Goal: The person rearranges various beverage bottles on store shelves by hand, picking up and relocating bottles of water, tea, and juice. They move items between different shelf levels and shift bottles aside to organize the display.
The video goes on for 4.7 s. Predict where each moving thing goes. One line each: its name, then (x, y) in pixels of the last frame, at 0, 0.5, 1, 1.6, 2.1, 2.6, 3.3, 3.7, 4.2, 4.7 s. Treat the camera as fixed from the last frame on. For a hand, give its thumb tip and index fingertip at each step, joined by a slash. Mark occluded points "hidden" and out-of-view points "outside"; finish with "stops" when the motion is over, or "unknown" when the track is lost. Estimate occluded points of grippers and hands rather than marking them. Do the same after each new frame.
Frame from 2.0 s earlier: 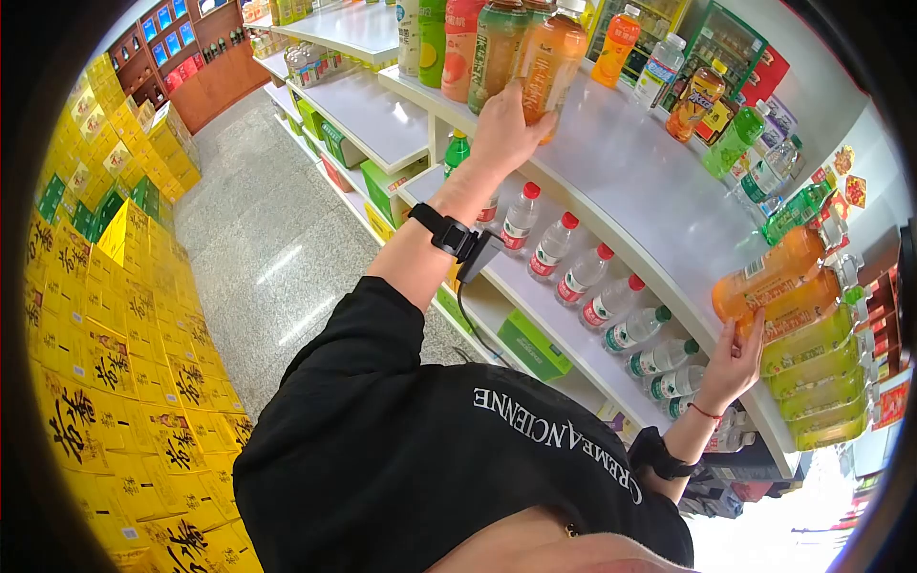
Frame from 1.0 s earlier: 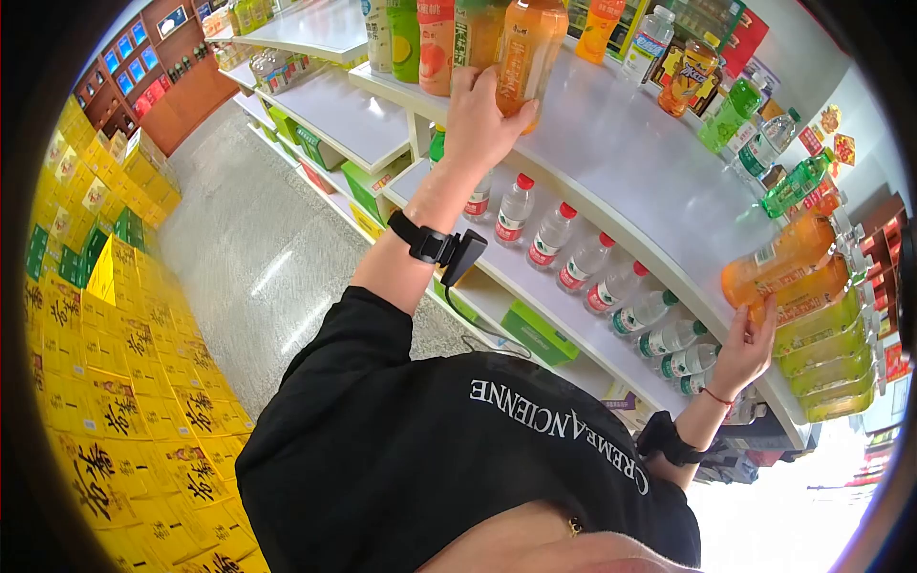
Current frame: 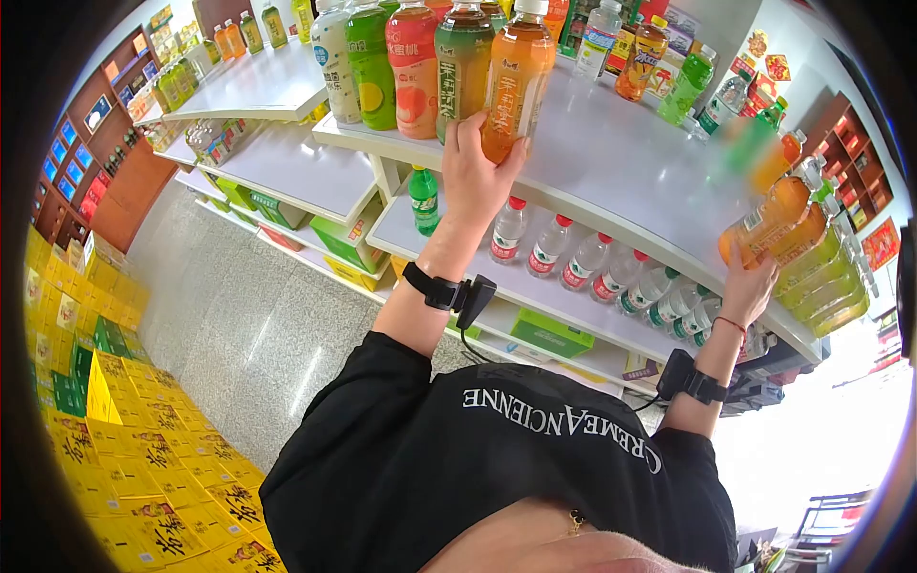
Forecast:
orange honey jasmine tea bottle: (768, 219) (765, 218) (751, 203) (555, 56) (546, 49) (544, 61) stops
orange honey jasmine tea bottle: (797, 238) (797, 238) (797, 238) (797, 238) (797, 238) (797, 238) (788, 234) (779, 224) (762, 198) (573, 62)
left hand: (524, 142)/(487, 115) (523, 159)/(480, 118) (523, 159)/(484, 115) (521, 157)/(487, 113) (522, 157)/(487, 112) (526, 162)/(490, 117) (526, 161)/(490, 120) (523, 157)/(485, 117) stops
right hand: (736, 242)/(765, 252) (734, 241)/(762, 241) (730, 222)/(731, 222) (540, 103)/(550, 103) (529, 114)/(529, 105) (602, 139)/(607, 106) (763, 256)/(787, 260) (759, 242)/(784, 245) (738, 216)/(745, 216) (552, 90)/(570, 82)

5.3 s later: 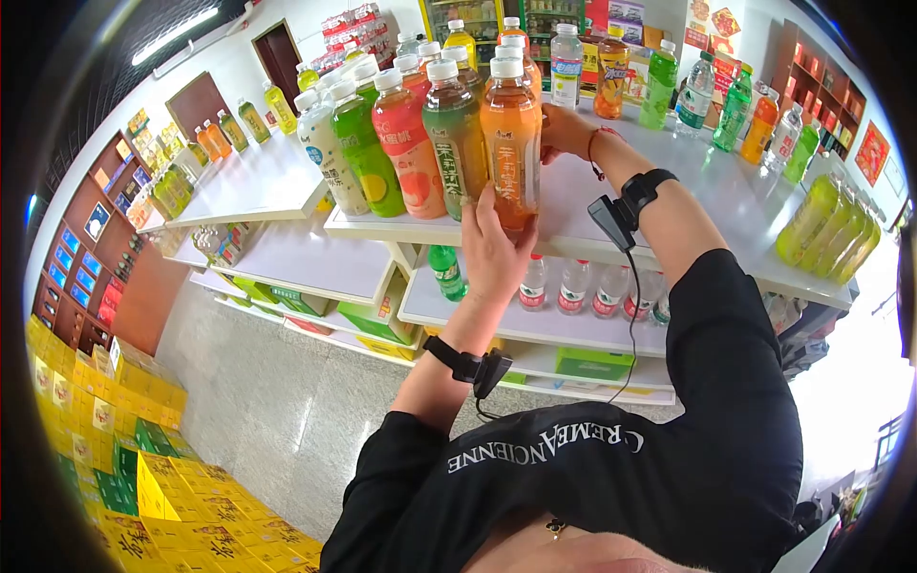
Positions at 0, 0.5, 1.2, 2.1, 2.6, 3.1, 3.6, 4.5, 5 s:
orange honey jasmine tea bottle: (533, 77) (528, 92) (545, 107) stops
yellow-green pomelo tea bottle: (807, 218) (807, 218) (807, 218) (814, 211) (736, 173) (590, 150) (594, 153) (580, 148) (571, 141)
yellow-green pomelo tea bottle: (825, 229) (825, 229) (825, 229) (827, 220) (824, 222) (819, 224) (819, 225) (815, 219) (655, 123)
left hand: (532, 220)/(492, 184) (534, 221)/(491, 187) (675, 228)/(666, 194) (811, 246)/(793, 218) (745, 213)/(727, 176) (616, 190)/(576, 160) (617, 205)/(571, 182) (593, 207)/(557, 181) (586, 204)/(553, 183)
right hand: (527, 138)/(527, 130) (527, 143)/(522, 131) (820, 266)/(834, 252) (810, 261)/(827, 247) (811, 256)/(828, 242) (809, 246)/(823, 232) (812, 251)/(819, 235) (803, 243)/(803, 235) (653, 166)/(654, 159)

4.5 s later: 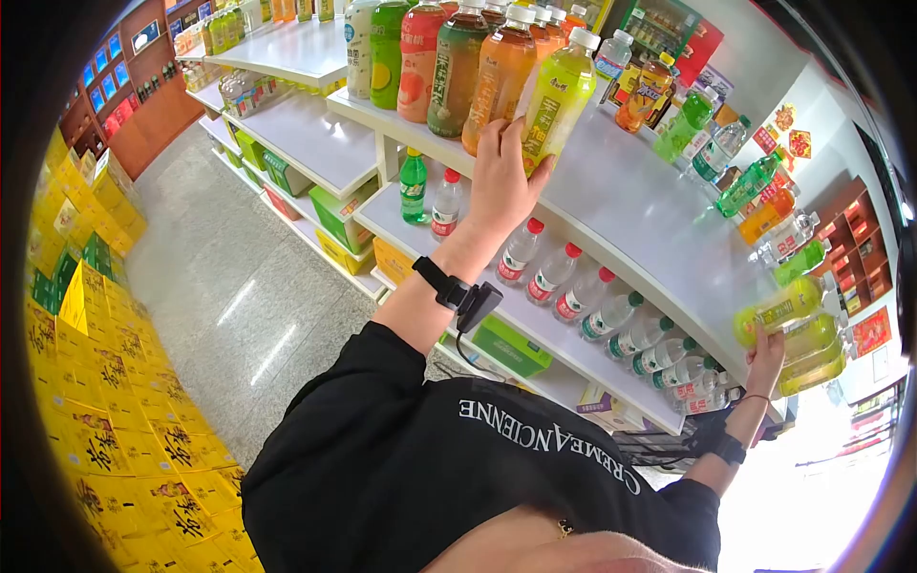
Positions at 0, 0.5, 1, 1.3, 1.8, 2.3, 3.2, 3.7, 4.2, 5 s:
yellow-green pomelo tea bottle: (781, 309) (649, 126) (594, 69) (594, 65) (593, 60) (583, 71) (574, 103) stops
yellow-green pomelo tea bottle: (805, 340) (805, 340) (805, 340) (805, 340) (805, 340) (805, 340) (805, 340) (807, 336) (801, 325) (635, 161)
yellow-green pomelo tea bottle: (812, 362) (812, 362) (812, 362) (812, 362) (812, 362) (812, 362) (812, 362) (814, 352) (805, 353) (803, 346)
left hand: (549, 160)/(522, 119) (544, 155)/(520, 121) (536, 160)/(510, 130) (528, 170)/(504, 138) (536, 174)/(503, 131) (537, 175)/(512, 135) (702, 291)/(714, 260) (783, 376)/(787, 321) (781, 354)/(778, 315) (630, 201)/(627, 167)
right hand: (759, 325)/(762, 320) (630, 161)/(636, 160) (554, 129)/(557, 122) (552, 134)/(548, 119) (554, 134)/(550, 115) (550, 137)/(553, 117) (794, 380)/(807, 371) (782, 373)/(802, 375) (787, 370)/(801, 370) (786, 349)/(799, 357)

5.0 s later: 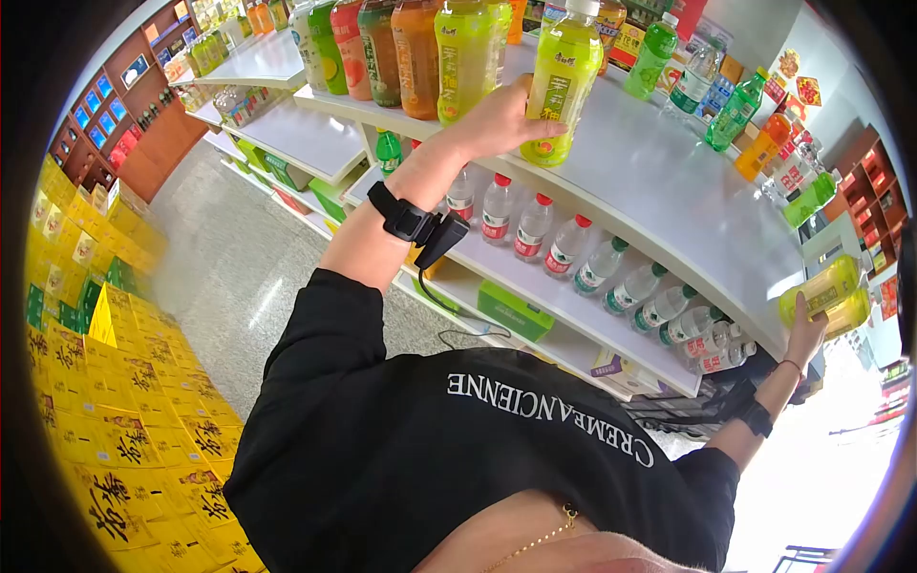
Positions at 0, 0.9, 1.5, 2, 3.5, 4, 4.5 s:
yellow-green pomelo tea bottle: (562, 86) (539, 65) (516, 61) (514, 61) (505, 83) stops
yellow-green pomelo tea bottle: (821, 291) (675, 133) (570, 57) (552, 44) (541, 65) (541, 65) hidden
yellow-green pomelo tea bottle: (844, 315) (844, 315) (844, 315) (844, 315) (834, 318) (803, 245) (591, 65)
left hand: (562, 127)/(558, 96) (547, 135)/(503, 73) (519, 129)/(481, 68) (522, 130)/(483, 69) (487, 154)/(475, 131) (473, 166)/(471, 141) (465, 168)/(468, 141)
right hand: (801, 293)/(818, 304) (651, 160)/(666, 158) (535, 100)/(564, 92) (532, 92)/(540, 84) (824, 336)/(834, 325) (786, 256)/(790, 254) (565, 84)/(575, 85)

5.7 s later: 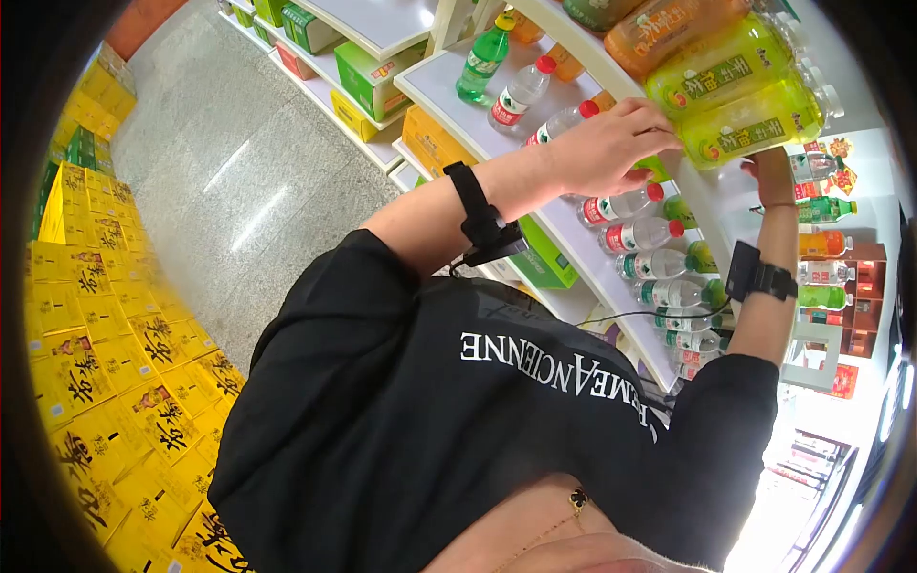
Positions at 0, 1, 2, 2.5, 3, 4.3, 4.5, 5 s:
green Sprite bottle: (486, 59) (486, 59) (488, 40) stops
red-capped water bottle: (521, 93) (521, 93) (518, 89) (517, 85) (467, 45) (465, 36) stops
red-capped water bottle: (562, 129) (562, 129) (562, 129) (562, 129) hidden (551, 119) (513, 81) (440, 41)
left hand: (650, 173)/(681, 148) (455, 97)/(448, 64) (489, 56)/(484, 39) (485, 52)/(483, 35) (440, 76)/(442, 54) (441, 84)/(445, 64) (449, 94)/(454, 67) (435, 85)/(430, 66)
right hand: (749, 136)/(752, 121) (537, 173)/(556, 140) (519, 79)/(524, 99) (511, 71)/(527, 80) (464, 32)/(484, 31) (565, 100)/(581, 99) (521, 64)/(538, 57) (437, 13)/(451, 8)

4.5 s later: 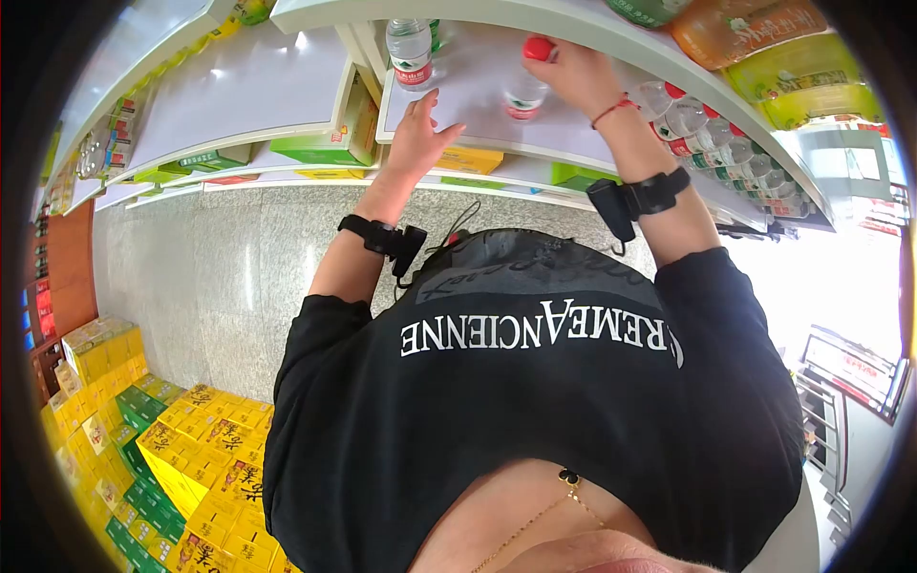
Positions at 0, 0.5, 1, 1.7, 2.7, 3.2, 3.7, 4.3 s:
red-capped water bottle: (529, 80) (402, 83) (394, 85) stops
red-capped water bottle: (652, 100) (652, 100) (652, 100) (652, 100) (645, 103) (491, 83) (480, 85) (464, 90)
red-capped water bottle: (678, 120) (678, 120) (678, 120) (678, 120) (677, 126) (668, 121) (642, 108) (511, 55)
left hand: (461, 128)/(434, 92) (427, 121)/(398, 103) (414, 133)/(384, 107) (439, 141)/(425, 123) (636, 123)/(614, 84) (502, 107)/(464, 81) (495, 112)/(446, 96) (479, 117)/(443, 109)
right hand: (526, 57)/(535, 37) (383, 67)/(387, 46) (475, 76)/(475, 43) (682, 101)/(695, 89) (677, 141)/(696, 121) (655, 131)/(669, 110) (629, 116)/(643, 94) (502, 75)/(510, 47)

